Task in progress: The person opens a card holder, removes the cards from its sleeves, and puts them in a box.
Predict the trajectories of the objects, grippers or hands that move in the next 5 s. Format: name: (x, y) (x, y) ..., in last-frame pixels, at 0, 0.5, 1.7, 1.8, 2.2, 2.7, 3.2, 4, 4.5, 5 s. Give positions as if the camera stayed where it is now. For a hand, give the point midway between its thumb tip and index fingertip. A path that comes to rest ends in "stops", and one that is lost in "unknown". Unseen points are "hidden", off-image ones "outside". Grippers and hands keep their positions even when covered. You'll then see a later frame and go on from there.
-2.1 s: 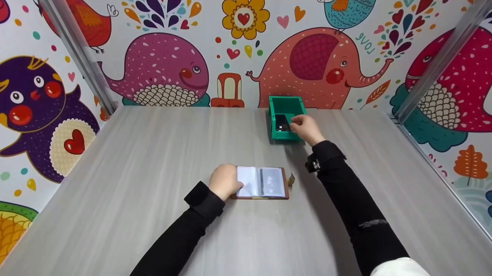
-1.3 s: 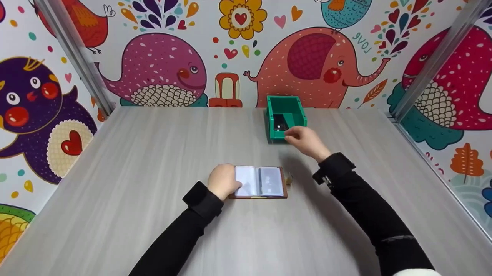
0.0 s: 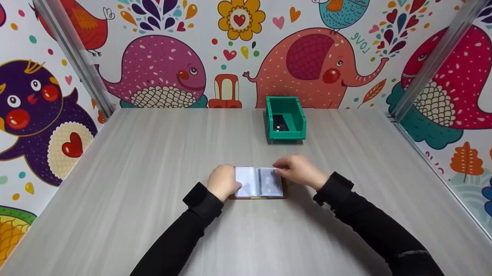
left hand: (236, 185) (235, 186) (235, 185) (235, 185) (235, 185) (235, 186) (235, 186) (234, 183) (250, 185) (259, 193)
right hand: (274, 173) (273, 177) (273, 183) (273, 183) (273, 185) (273, 189) (269, 188) stops

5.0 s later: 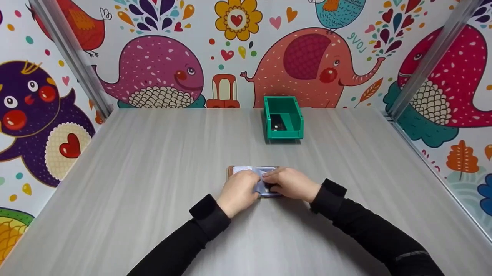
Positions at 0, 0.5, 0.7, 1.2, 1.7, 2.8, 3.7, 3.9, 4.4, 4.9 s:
left hand: (257, 192) (256, 191) (255, 191) (255, 191) (255, 190) (242, 184) (235, 186) stops
right hand: (266, 188) (267, 188) (267, 188) (268, 186) (274, 182) stops

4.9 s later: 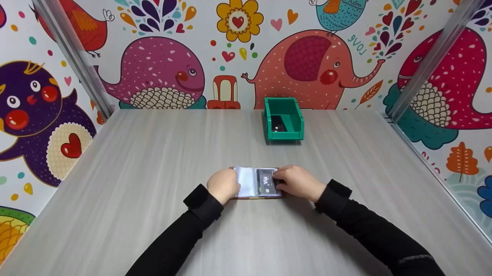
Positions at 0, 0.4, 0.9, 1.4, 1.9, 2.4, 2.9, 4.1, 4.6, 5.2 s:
left hand: (233, 188) (234, 187) (235, 188) (245, 183) (254, 182) (254, 184) (254, 183) (259, 184) stops

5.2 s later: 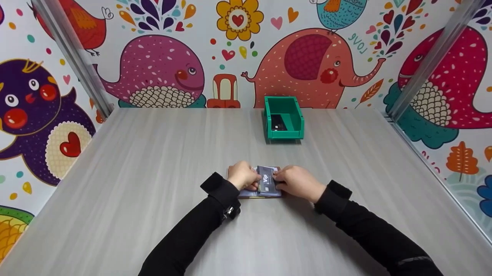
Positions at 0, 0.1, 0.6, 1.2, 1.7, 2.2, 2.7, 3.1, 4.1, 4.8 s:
black VIP card: (265, 179) (265, 179) (263, 180) (260, 179) (260, 179) (258, 179) (248, 175) (246, 173) (252, 171) (261, 173)
left hand: (259, 182) (259, 182) (255, 182) (251, 181) (251, 181) (249, 181) (241, 178) (238, 177) (245, 175) (254, 176)
right hand: (276, 187) (276, 187) (275, 188) (276, 188) (276, 188) (276, 188) (275, 187) (275, 188) (273, 181) (270, 176)

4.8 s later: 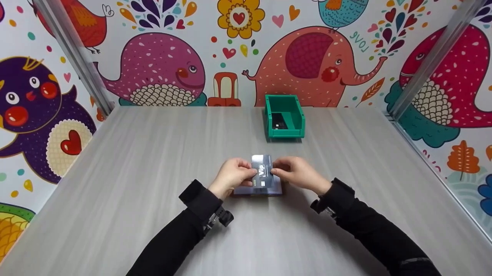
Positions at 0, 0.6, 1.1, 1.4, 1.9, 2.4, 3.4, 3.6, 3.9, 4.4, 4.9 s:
black VIP card: (261, 171) (264, 171) (265, 172) (266, 172) (270, 165) (276, 159) (287, 127) (287, 123) (288, 119) (287, 117) (281, 120)
left hand: (254, 174) (257, 175) (257, 176) (258, 176) (249, 174) (241, 182) (238, 186) stops
right hand: (271, 175) (272, 177) (274, 178) (273, 177) (278, 171) (283, 163) (294, 132) (295, 127) (296, 123) (296, 121) (294, 119)

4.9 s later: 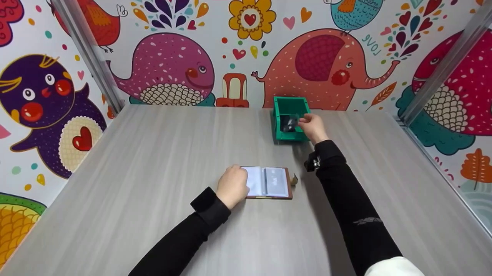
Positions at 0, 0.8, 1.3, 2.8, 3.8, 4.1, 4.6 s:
right hand: (302, 122) (302, 124) (299, 131) (280, 178) (279, 182) stops

